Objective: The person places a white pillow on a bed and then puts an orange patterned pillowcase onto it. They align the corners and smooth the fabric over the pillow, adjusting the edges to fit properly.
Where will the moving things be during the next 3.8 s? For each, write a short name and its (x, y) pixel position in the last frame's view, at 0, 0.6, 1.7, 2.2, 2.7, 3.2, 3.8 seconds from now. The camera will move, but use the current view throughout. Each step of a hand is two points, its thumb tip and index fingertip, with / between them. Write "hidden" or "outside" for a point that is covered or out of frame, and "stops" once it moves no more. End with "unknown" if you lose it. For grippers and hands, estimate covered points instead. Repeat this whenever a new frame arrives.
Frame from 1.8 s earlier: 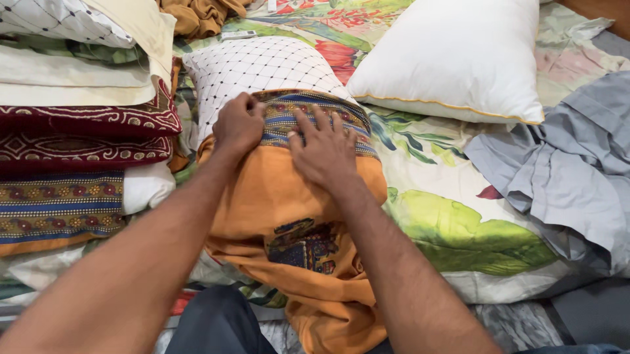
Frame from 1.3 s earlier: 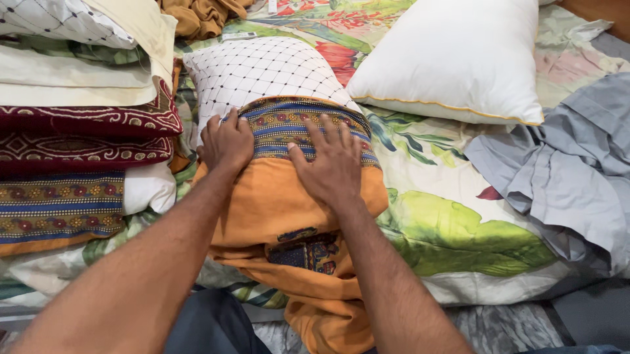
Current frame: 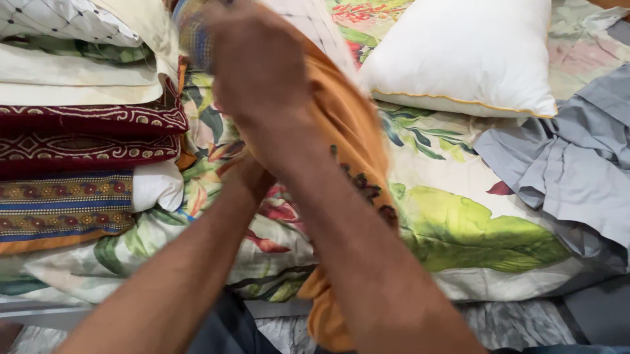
white lattice-patterned pillow: (320, 34) (296, 89) (291, 88) (299, 77) (292, 82) (289, 82) (287, 80)
orange pillowcase with patterned border: (349, 138) (324, 204) (322, 208) (312, 198) (313, 205) stops
left hand: (271, 117)/(298, 123) (218, 124)/(222, 125) (243, 134)/(232, 144) (238, 93)/(227, 104) (233, 131)/(228, 138) (232, 131)/(226, 139) (229, 133)/(224, 142)
right hand: (224, 53)/(220, 36) (317, 131)/(325, 110) (318, 130)/(347, 129) (323, 140)/(347, 123) unknown

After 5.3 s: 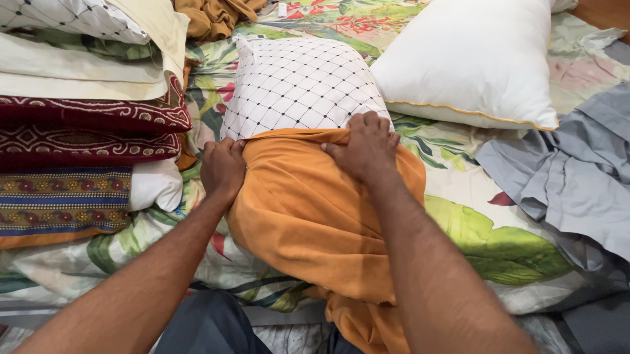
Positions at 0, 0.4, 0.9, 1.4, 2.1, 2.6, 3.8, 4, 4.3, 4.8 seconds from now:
white lattice-patterned pillow: (301, 90) (301, 94) (299, 73) (324, 72) (306, 93) (305, 91) (305, 93) (303, 96) (301, 102) (308, 99)
orange pillowcase with patterned border: (320, 214) (323, 218) (311, 197) (318, 183) (304, 222) (298, 222) (287, 233) (281, 234) (317, 222) (317, 222)
left hand: (241, 142)/(235, 150) (241, 144)/(234, 152) (250, 135)/(228, 134) (252, 72)/(240, 80) (235, 145)/(244, 156) (232, 132)/(225, 147) (229, 143)/(219, 158) (218, 151)/(210, 166) (220, 164)/(206, 169) (221, 156)/(228, 163)
right hand: (324, 147)/(351, 127) (358, 137)/(363, 143) (319, 102)/(336, 101) (357, 126)/(365, 135) (348, 128)/(355, 153) (340, 125)/(360, 136) (254, 154)/(268, 134) (251, 153)/(267, 135) (227, 160)/(243, 144) (224, 153)/(224, 154)

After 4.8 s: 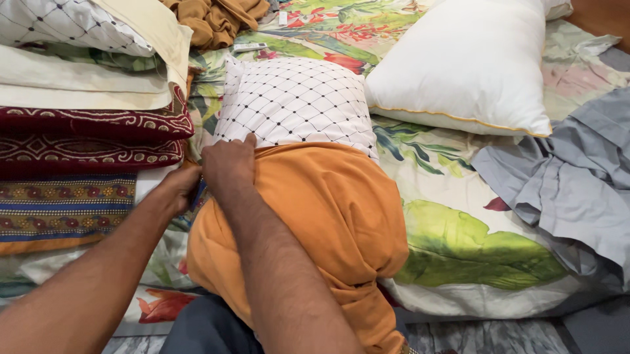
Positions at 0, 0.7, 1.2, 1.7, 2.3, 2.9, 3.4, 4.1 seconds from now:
white lattice-patterned pillow: (297, 106) (303, 105) (296, 109) (301, 95) (300, 104) (300, 100) (298, 98) (296, 93)
orange pillowcase with patterned border: (310, 231) (316, 223) (294, 239) (293, 228) (293, 238) (289, 240) (291, 241) (295, 241)
left hand: (211, 166)/(219, 172) (194, 156)/(210, 164) (202, 146)/(190, 149) (253, 146)/(242, 140) (230, 147)/(229, 152) (306, 144)/(289, 130) (303, 130)/(287, 153) (300, 144)/(292, 138)
right hand: (212, 164)/(212, 165) (208, 155)/(224, 143) (331, 156)/(345, 161) (330, 130)/(349, 140) (340, 152)/(361, 173) (334, 127)/(346, 152) (348, 168)/(349, 171) (298, 143)/(303, 133)

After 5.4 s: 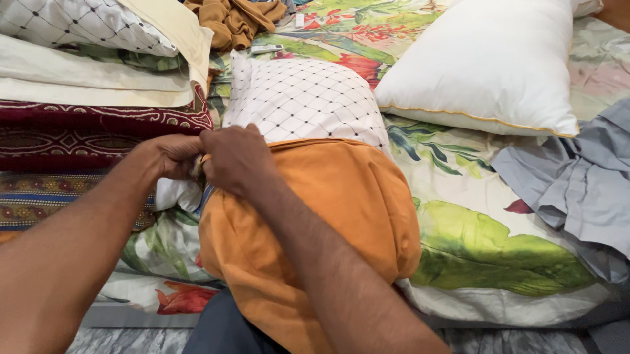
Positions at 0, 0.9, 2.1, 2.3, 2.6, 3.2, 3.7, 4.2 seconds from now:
white lattice-patterned pillow: (303, 104) (294, 104) (285, 97) (286, 97) (284, 97) (292, 99) stops
orange pillowcase with patterned border: (325, 221) (319, 228) (305, 226) (305, 225) (298, 226) (307, 232) stops
left hand: (222, 145)/(217, 150) (223, 156)/(227, 167) (207, 161)/(208, 169) (212, 175)/(209, 189) (208, 155)/(214, 160) (273, 141)/(251, 123) (269, 147)/(251, 124) (268, 149)/(250, 142)
right hand: (212, 162)/(213, 151) (213, 165)/(214, 163) (310, 132)/(340, 134) (327, 127)/(348, 132) (323, 123)/(345, 132) (321, 129)/(346, 143) stops

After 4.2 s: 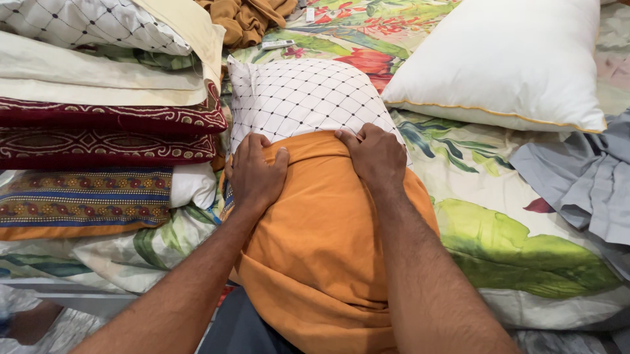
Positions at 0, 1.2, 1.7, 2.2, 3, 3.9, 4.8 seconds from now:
orange pillowcase with patterned border: (321, 234) (317, 239) (321, 239) (322, 237) (322, 239) (326, 244) (307, 239)
left hand: (282, 153)/(265, 145) (285, 156)/(266, 151) (287, 152)/(269, 147) (285, 152)/(267, 147) (286, 154)/(267, 148) (282, 159)/(269, 151) (261, 146)/(254, 146)
right hand: (335, 133)/(359, 149) (336, 133)/(362, 148) (337, 133)/(363, 149) (338, 133)/(362, 149) (338, 135)/(362, 150) (391, 149)/(391, 147) (369, 163)/(374, 169)

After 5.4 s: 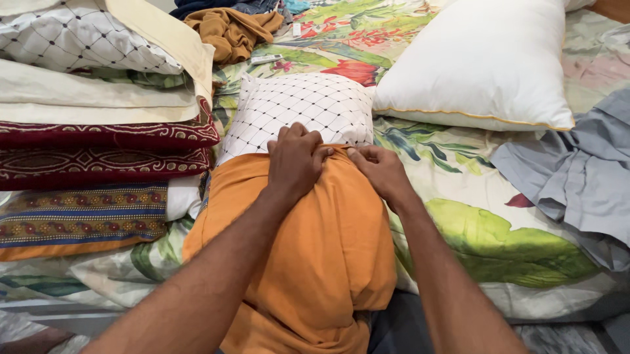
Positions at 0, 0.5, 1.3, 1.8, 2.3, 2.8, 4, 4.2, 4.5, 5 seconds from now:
white lattice-patterned pillow: (303, 108) (303, 99) (304, 116) (303, 118) (291, 119) (288, 120) (284, 124) (283, 121) (285, 120) (291, 108)
orange pillowcase with patterned border: (310, 244) (309, 235) (284, 252) (290, 251) (296, 250) (294, 247) (309, 250) (307, 247) (311, 248) (309, 234)
left hand: (332, 148)/(320, 147) (330, 128)/(320, 129) (240, 164)/(228, 164) (244, 156)/(237, 164) (236, 162)/(236, 174) (218, 176)/(216, 184) (214, 161)/(224, 172) (214, 151)/(212, 167) (290, 164)/(276, 161) (258, 121)/(250, 129)
right hand: (355, 152)/(354, 161) (349, 134)/(355, 146) (258, 167)/(271, 155) (264, 152)/(274, 154) (227, 169)/(258, 153) (240, 161)/(260, 158) (281, 164)/(310, 167) (291, 157)/(326, 159) (318, 144)/(352, 159) (334, 140)/(354, 148)

